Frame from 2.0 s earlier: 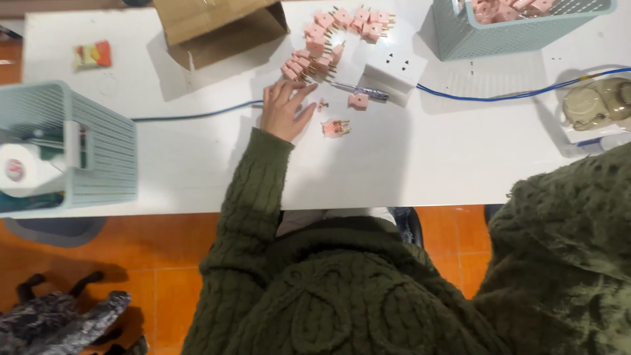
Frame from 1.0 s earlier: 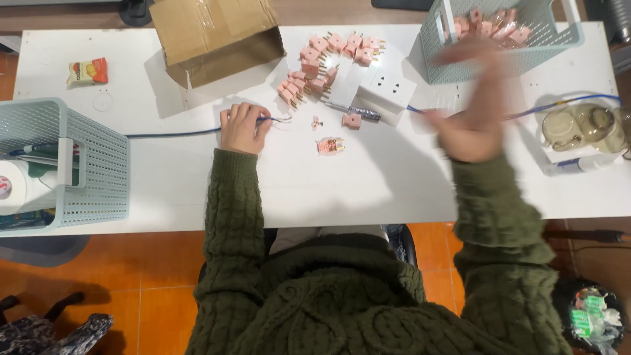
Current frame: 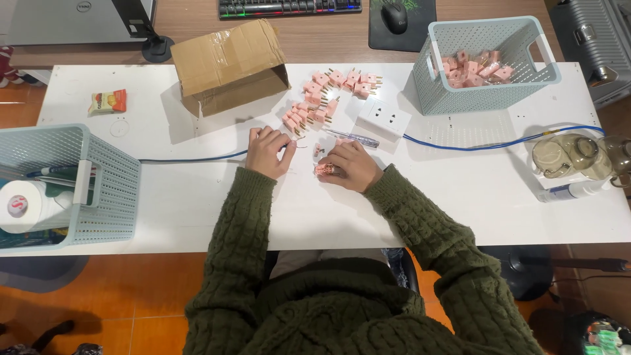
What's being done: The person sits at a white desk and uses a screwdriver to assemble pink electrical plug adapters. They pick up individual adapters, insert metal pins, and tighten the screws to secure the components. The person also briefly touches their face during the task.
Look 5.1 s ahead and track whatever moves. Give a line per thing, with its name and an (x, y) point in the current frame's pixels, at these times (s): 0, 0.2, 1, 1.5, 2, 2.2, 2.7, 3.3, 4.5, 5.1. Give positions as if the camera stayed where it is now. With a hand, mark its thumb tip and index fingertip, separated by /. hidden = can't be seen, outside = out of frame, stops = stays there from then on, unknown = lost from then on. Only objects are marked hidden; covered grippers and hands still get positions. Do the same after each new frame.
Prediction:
left hand: (294, 143)/(286, 151) (294, 142)/(286, 152) (314, 150)/(305, 159) (315, 150)/(306, 158) (314, 146)/(306, 155) (314, 147)/(307, 156) (314, 147)/(306, 156) (320, 153)/(311, 160) (316, 154)/(308, 161) (314, 153)/(306, 158)
right hand: (321, 180)/(322, 164) (327, 179)/(330, 163) (323, 160)/(323, 156) (325, 156)/(325, 151) (322, 151)/(323, 149) (321, 152)/(324, 147) (323, 153)/(323, 152) (324, 152)/(324, 148) (325, 151)/(327, 150) (327, 152)/(327, 145)

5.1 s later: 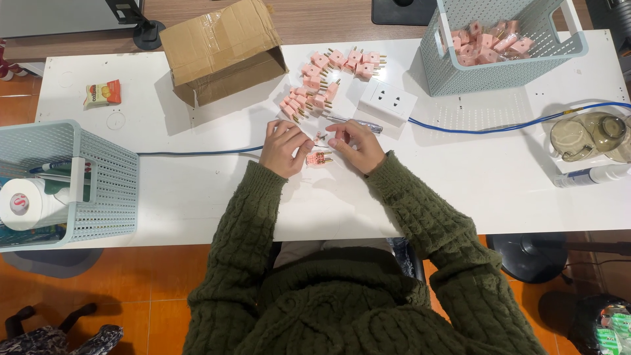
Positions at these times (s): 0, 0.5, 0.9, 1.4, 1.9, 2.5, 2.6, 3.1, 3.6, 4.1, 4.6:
left hand: (314, 142)/(306, 147) (313, 155)/(300, 151) (305, 156)/(295, 150) (310, 163)/(299, 156) (313, 163)/(302, 158) (321, 153)/(309, 154) (319, 152)/(312, 153) stops
right hand: (328, 141)/(328, 133) (323, 170)/(327, 151) (325, 163)/(330, 150) (328, 153)/(331, 148) (328, 155)/(331, 150) (328, 151)/(329, 147) (327, 151)/(329, 148) (328, 150)/(326, 149) (326, 150)/(324, 149) (324, 151)/(322, 149) (320, 153)/(322, 149)

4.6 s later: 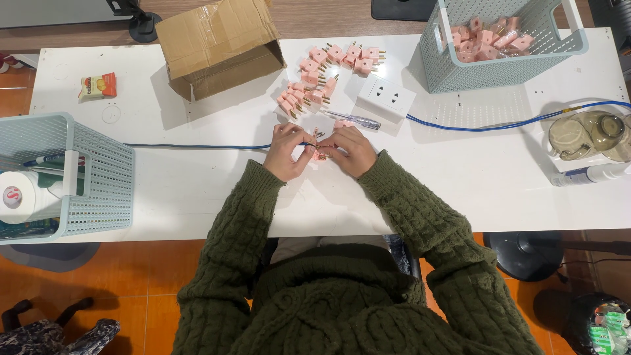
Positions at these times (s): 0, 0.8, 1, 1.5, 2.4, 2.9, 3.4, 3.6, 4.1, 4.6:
small brass plug pin: (320, 147) (321, 145) (321, 144) (326, 133) (318, 137) (318, 137) (317, 140) (319, 140) (327, 133) (325, 133)
right hand: (318, 149)/(320, 145) (319, 148)/(321, 143) (318, 147)/(321, 142) (323, 135)/(324, 132) (318, 140)/(319, 135) (319, 141)/(319, 137) (317, 146)/(320, 141) (319, 143)/(321, 139) (327, 134)/(328, 130) (326, 135)/(327, 130)

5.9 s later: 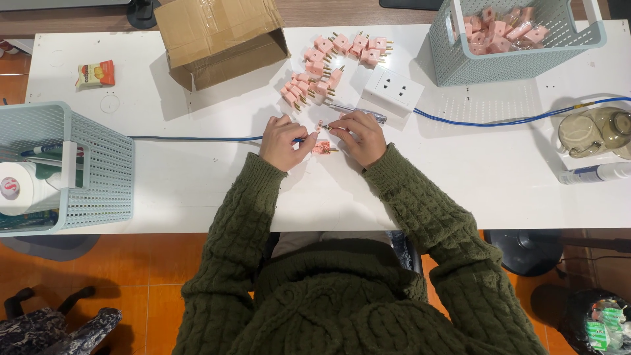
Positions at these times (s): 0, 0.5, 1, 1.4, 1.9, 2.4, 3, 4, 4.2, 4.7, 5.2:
small brass plug pin: (328, 127) (328, 126) (327, 126) (329, 127) (328, 130) (325, 137) (324, 139) (326, 143) (325, 142) hidden hidden
left hand: (316, 135)/(300, 148) (314, 134)/(297, 150) (314, 135)/(297, 150) (315, 133)/(307, 145) (315, 136)/(311, 143) (316, 138)/(311, 144) (318, 141)/(315, 139) (328, 161)/(319, 134) (326, 162)/(319, 135) (320, 161)/(321, 131) (317, 154)/(320, 133)
right hand: (331, 129)/(332, 125) (331, 129)/(332, 125) (331, 129)/(332, 125) (331, 127)/(332, 124) (329, 131)/(329, 128) (326, 136)/(327, 132) (325, 142)/(326, 137) stops

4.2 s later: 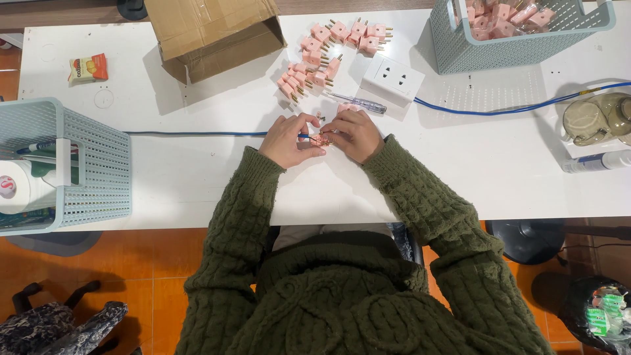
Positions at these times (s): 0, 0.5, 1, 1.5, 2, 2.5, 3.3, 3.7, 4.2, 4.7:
clear-handled screwdriver: (359, 103) (359, 103) (359, 103) (359, 103) (359, 103) (359, 103) (359, 103) (358, 104) (354, 93) (340, 110)
left hand: (324, 156)/(317, 128) (318, 154)/(318, 124) (315, 147)/(318, 125) stops
right hand: (322, 137)/(325, 131) (323, 138)/(326, 134) (325, 134)/(327, 131) (327, 136)/(327, 133) (330, 135)/(330, 133) (332, 134)/(329, 131) (332, 135)/(329, 136) (366, 103)/(366, 92) (362, 99)/(369, 92) (347, 110)/(345, 89)

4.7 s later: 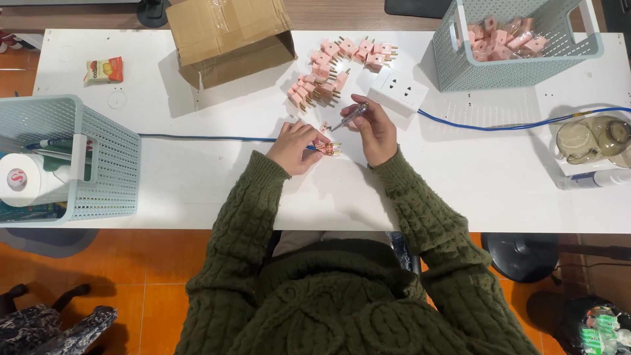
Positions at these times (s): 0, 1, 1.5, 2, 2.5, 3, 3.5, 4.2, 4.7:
clear-handled screwdriver: (349, 117) (346, 123) (349, 121) (346, 123) (345, 125) (342, 125) (337, 128) (328, 132) (330, 134)
right hand: (356, 118)/(355, 98) (349, 120)/(349, 104) (356, 119)/(351, 100) (351, 120)/(348, 105) (349, 121)/(347, 107) (343, 125)/(342, 111) (339, 128)/(338, 108) (326, 134)/(325, 116) (329, 135)/(326, 117)

